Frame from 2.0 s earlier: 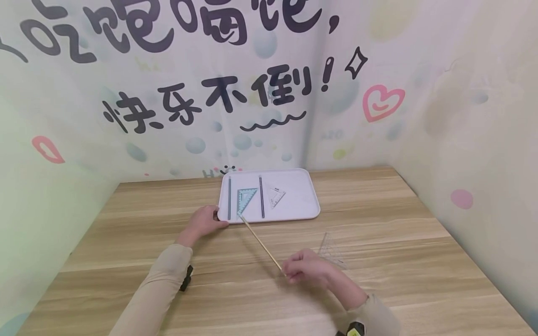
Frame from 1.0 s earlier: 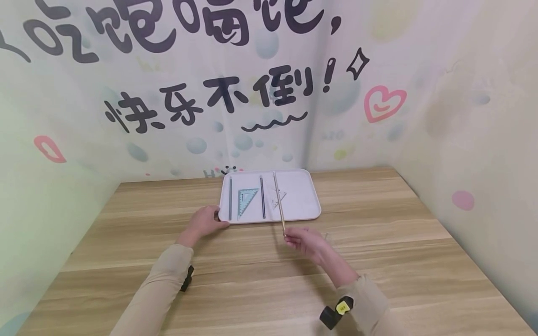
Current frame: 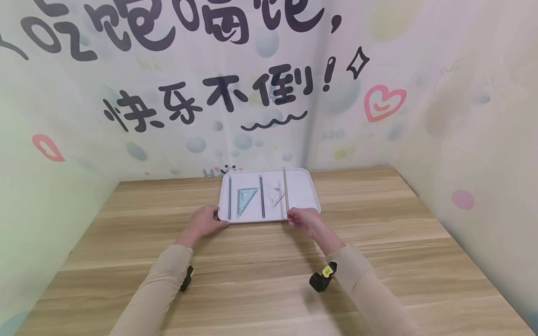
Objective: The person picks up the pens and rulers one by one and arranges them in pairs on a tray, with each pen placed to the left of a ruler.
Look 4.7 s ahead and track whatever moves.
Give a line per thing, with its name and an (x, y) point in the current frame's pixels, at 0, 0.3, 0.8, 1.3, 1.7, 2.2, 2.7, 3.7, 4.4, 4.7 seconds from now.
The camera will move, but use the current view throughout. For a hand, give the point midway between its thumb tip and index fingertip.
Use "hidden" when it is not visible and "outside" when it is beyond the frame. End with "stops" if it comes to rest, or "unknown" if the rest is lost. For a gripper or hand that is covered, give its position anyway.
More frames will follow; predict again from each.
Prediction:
right hand: (287, 214) (292, 212) (296, 208) (298, 208) (298, 207) (295, 206) (295, 205) (293, 205) (292, 206) (288, 205)

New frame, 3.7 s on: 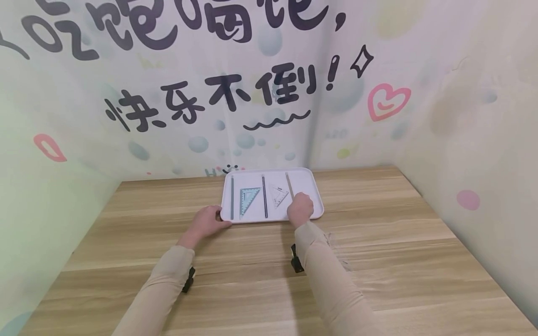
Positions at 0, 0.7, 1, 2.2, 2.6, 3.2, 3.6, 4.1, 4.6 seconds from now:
right hand: (296, 205) (295, 207) (291, 205) (304, 195) (311, 197) (322, 200) (332, 204) (344, 214) (349, 223)

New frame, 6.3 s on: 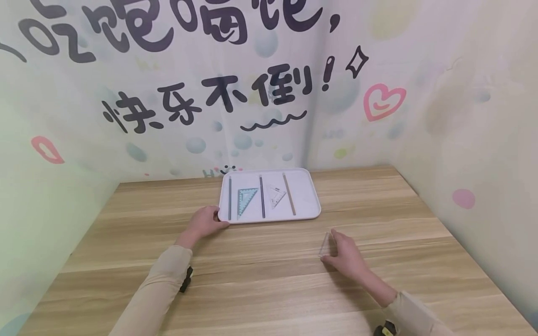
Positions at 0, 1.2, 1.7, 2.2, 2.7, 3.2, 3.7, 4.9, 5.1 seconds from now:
right hand: (327, 242) (326, 254) (327, 250) (328, 248) (328, 248) (326, 243) (321, 247) stops

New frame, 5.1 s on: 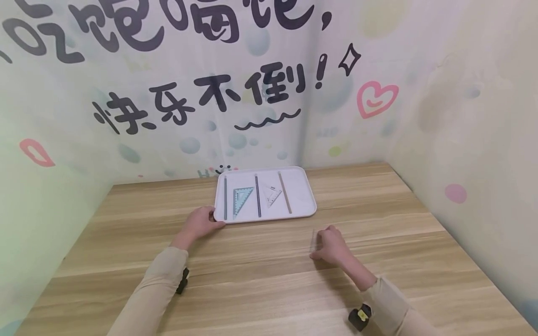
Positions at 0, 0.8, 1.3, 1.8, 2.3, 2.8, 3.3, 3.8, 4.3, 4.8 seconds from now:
clear triangle ruler: (315, 242) (314, 240) (313, 240) (313, 239) (321, 239) (330, 232) (329, 232) (325, 228) (316, 211) (310, 201)
right hand: (314, 248) (311, 252) (312, 253) (311, 248) (316, 235) (337, 226) (338, 223) (334, 215) (328, 204) (322, 193)

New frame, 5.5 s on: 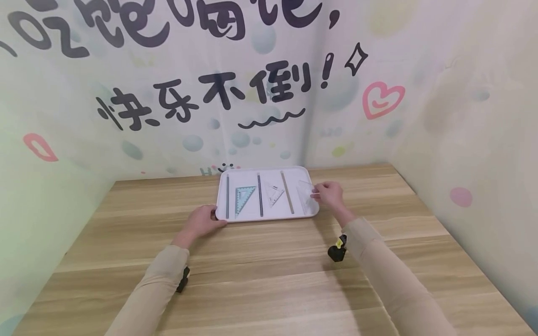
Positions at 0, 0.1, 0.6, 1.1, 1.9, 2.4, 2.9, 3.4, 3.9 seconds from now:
right hand: (315, 186) (314, 186) (312, 183) (310, 182) (307, 183) (308, 183) (310, 180) (311, 171) (310, 177)

